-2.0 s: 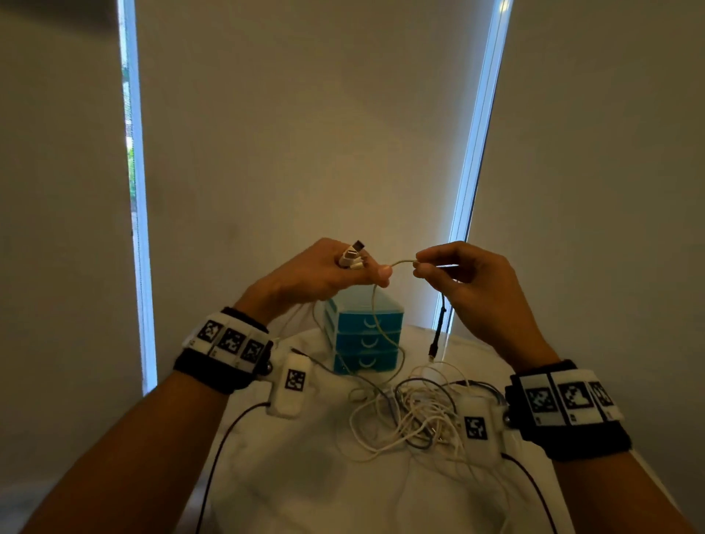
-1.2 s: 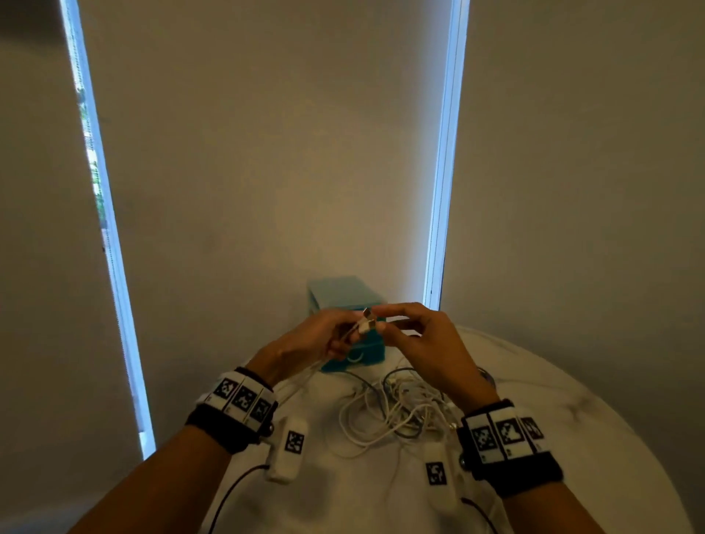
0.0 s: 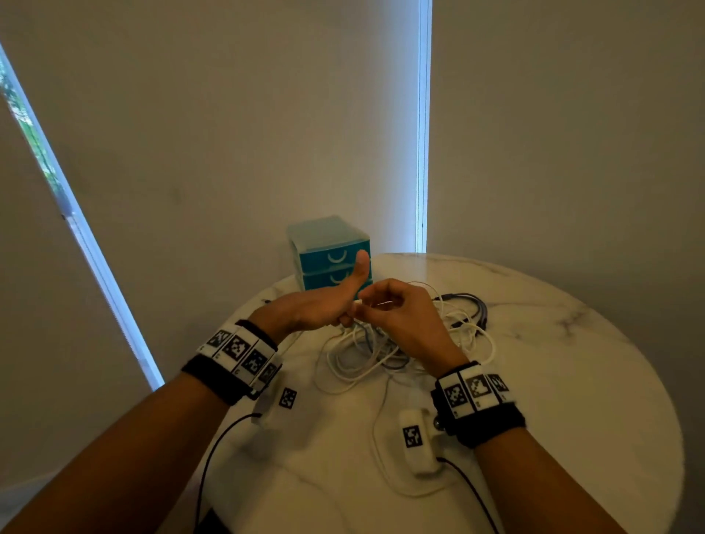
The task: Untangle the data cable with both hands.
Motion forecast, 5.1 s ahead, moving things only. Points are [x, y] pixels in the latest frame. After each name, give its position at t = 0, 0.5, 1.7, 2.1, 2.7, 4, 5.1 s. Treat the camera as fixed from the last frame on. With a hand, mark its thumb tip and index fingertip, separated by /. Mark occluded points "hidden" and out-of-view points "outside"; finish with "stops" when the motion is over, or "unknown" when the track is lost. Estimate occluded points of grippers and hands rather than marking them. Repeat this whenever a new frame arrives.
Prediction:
bundle of white data cables: [352, 309] [321, 310] [373, 293] [354, 276] [300, 276] [307, 263] [339, 263]
white data cable: hidden hidden hidden hidden [330, 345] [334, 304] [379, 271]
left hand: [365, 251]/[371, 300] [315, 338]/[309, 338] [378, 249]/[390, 303] [346, 243]/[369, 282] [293, 243]/[301, 281] [310, 249]/[326, 271] [369, 271]/[366, 279]
right hand: [354, 307]/[363, 297] [375, 291]/[375, 282] [379, 295]/[380, 288] [402, 285]/[406, 273] [329, 344]/[334, 343] [332, 327]/[338, 314] [386, 272]/[396, 253]

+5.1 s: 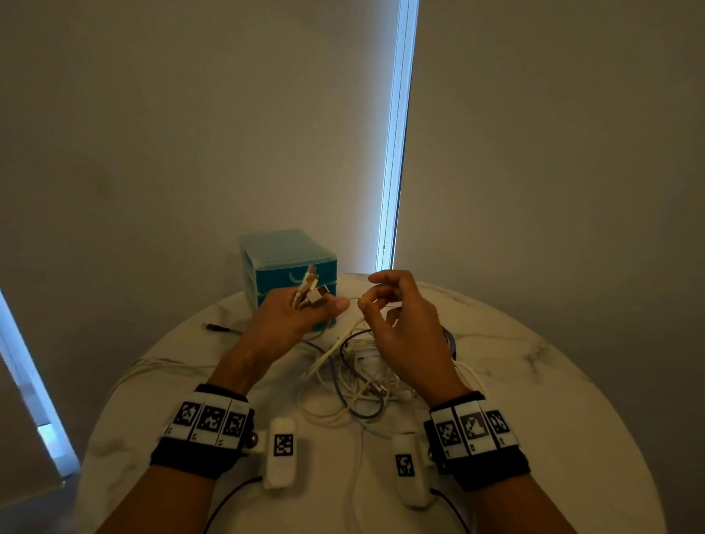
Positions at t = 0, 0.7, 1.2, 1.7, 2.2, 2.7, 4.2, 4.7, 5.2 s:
bundle of white data cables: [308, 286] [315, 283] [251, 275] [312, 290] [228, 277] [309, 290] [328, 296] [309, 295] [308, 283]
white data cable: [355, 298] [360, 265] [325, 287] [349, 301] [311, 285] [342, 257] [344, 221] [406, 243] [387, 285]
left hand: [344, 298]/[339, 307] [344, 283]/[344, 293] [281, 258]/[278, 271] [349, 288]/[344, 299] [259, 251]/[256, 277] [345, 293]/[345, 294] [371, 314]/[368, 294] [346, 311]/[338, 300] [346, 284]/[343, 289]
right hand: [363, 301]/[375, 279] [390, 290]/[389, 287] [367, 316]/[368, 308] [356, 308]/[359, 306] [354, 328]/[359, 321] [361, 316]/[364, 312] [398, 279]/[401, 277] [439, 260]/[439, 255] [426, 259]/[421, 260]

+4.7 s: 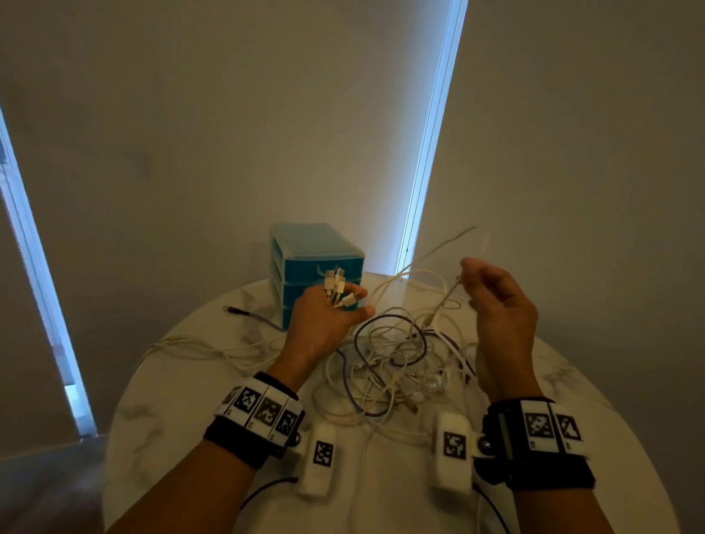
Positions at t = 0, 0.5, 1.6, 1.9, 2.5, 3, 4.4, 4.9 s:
bundle of white data cables: [337, 288] [339, 276] [219, 251] [296, 314] [310, 330] [217, 326] [323, 283] [306, 280]
white data cable: [441, 247] [418, 286] hidden hidden hidden hidden hidden hidden
left hand: [372, 309]/[365, 297] [377, 281]/[372, 286] [238, 303]/[233, 294] [309, 372]/[289, 353] [314, 365]/[330, 312] [80, 335]/[100, 333] [350, 278]/[345, 295] [323, 275]/[327, 277]
right hand: [474, 267]/[473, 262] [461, 265]/[455, 265] [266, 248]/[262, 220] [291, 322]/[287, 270] [319, 338]/[320, 322] [330, 327]/[332, 321] [396, 327]/[392, 322] [307, 390]/[331, 378]

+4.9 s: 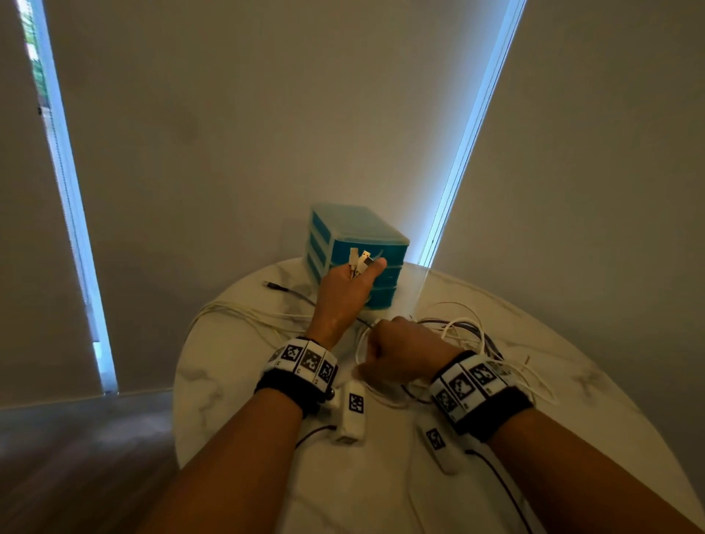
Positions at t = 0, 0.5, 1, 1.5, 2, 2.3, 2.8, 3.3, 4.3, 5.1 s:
bundle of white data cables: [359, 262] [353, 259] [346, 249] [343, 246] [339, 246] [333, 255] [314, 253] [305, 247] [321, 245] [385, 266]
white data cable: [363, 358] [402, 282] [537, 229] [372, 290] [373, 294] [367, 278] [367, 291] [417, 281] [392, 242] [446, 119]
left hand: [379, 258]/[379, 260] [373, 252]/[377, 262] [364, 247]/[367, 268] [349, 224]/[373, 251] [357, 229]/[367, 250] [356, 231]/[367, 250] [329, 240]/[348, 247] [317, 236]/[332, 249] [358, 226]/[357, 246] [424, 265]/[424, 253]
right hand: [355, 368]/[378, 360] [416, 269]/[421, 278] [512, 130]/[503, 135] [387, 302]/[386, 303] [383, 312]/[380, 314] [381, 313]/[379, 311] [413, 328]/[405, 319] [510, 242]/[521, 243] [446, 317]/[445, 308] [485, 152]/[481, 163]

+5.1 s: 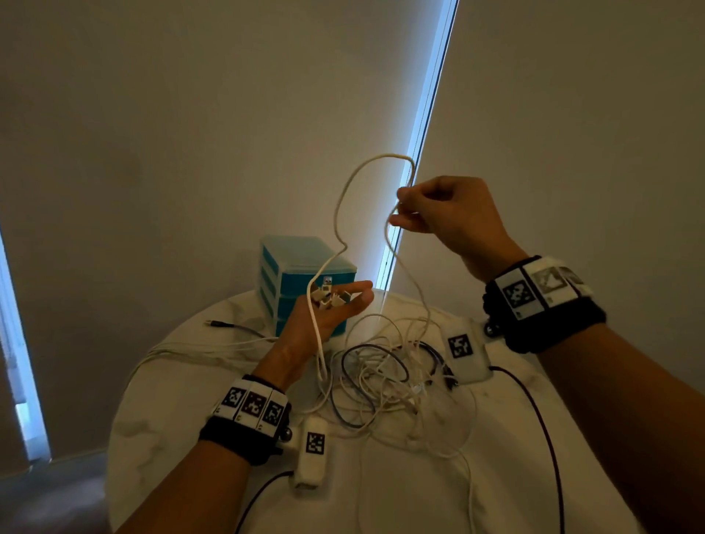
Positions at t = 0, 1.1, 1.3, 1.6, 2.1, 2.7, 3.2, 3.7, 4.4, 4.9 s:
bundle of white data cables: [328, 297] [320, 303] [291, 310] [122, 231] outside [318, 342] [324, 347] [334, 336] [323, 352] [324, 360]
white data cable: [369, 163] [404, 246] [407, 219] [391, 324] [164, 285] hidden hidden hidden hidden hidden
left hand: [363, 294]/[364, 282] [353, 319]/[350, 314] [309, 326]/[304, 328] [136, 241]/[119, 242] [25, 178]/[24, 192] [325, 377]/[341, 337] [324, 363]/[322, 339] [353, 353]/[338, 338] [314, 381]/[326, 327] [298, 398]/[329, 346]
right hand: [403, 192]/[403, 201] [495, 195]/[490, 192] [565, 156]/[553, 155] [456, 234]/[455, 241] [265, 219]/[249, 213] [321, 341]/[323, 315] [344, 328]/[334, 317] [351, 335]/[336, 312] [335, 354]/[334, 342] [319, 374]/[323, 358]

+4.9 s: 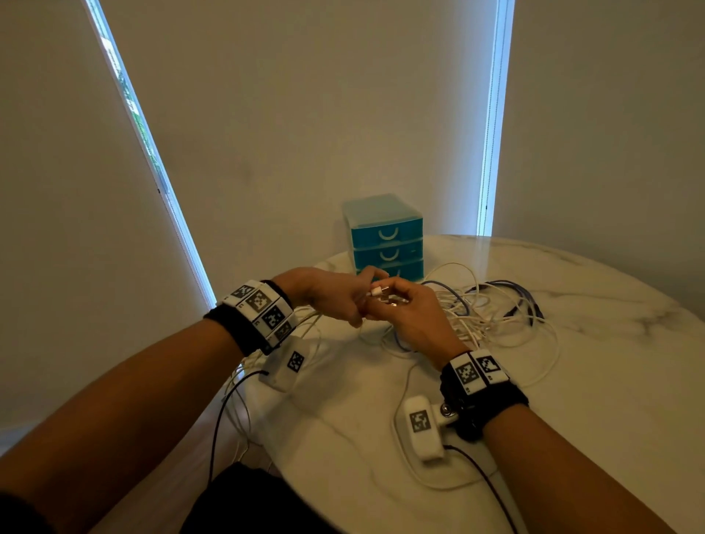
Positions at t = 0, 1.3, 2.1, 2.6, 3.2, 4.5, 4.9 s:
bundle of white data cables: [374, 294] [321, 316] [384, 251] [385, 256] [378, 249] [370, 245] [394, 265]
tangle of white and dark cables: [468, 315] [468, 315] [468, 315] [443, 314] [434, 279] [424, 299] [446, 290]
left hand: [356, 325]/[386, 284] [228, 343]/[244, 306] [403, 239]/[408, 259] [406, 254]/[406, 257] [395, 238]/[400, 248] [385, 232]/[396, 234] [422, 265]/[422, 285]
right hand: [366, 303]/[368, 291] [378, 305]/[378, 298] [438, 262]/[446, 254] [451, 270]/[461, 271] [476, 85]/[481, 73] [400, 252]/[407, 261] [487, 165]/[476, 186]

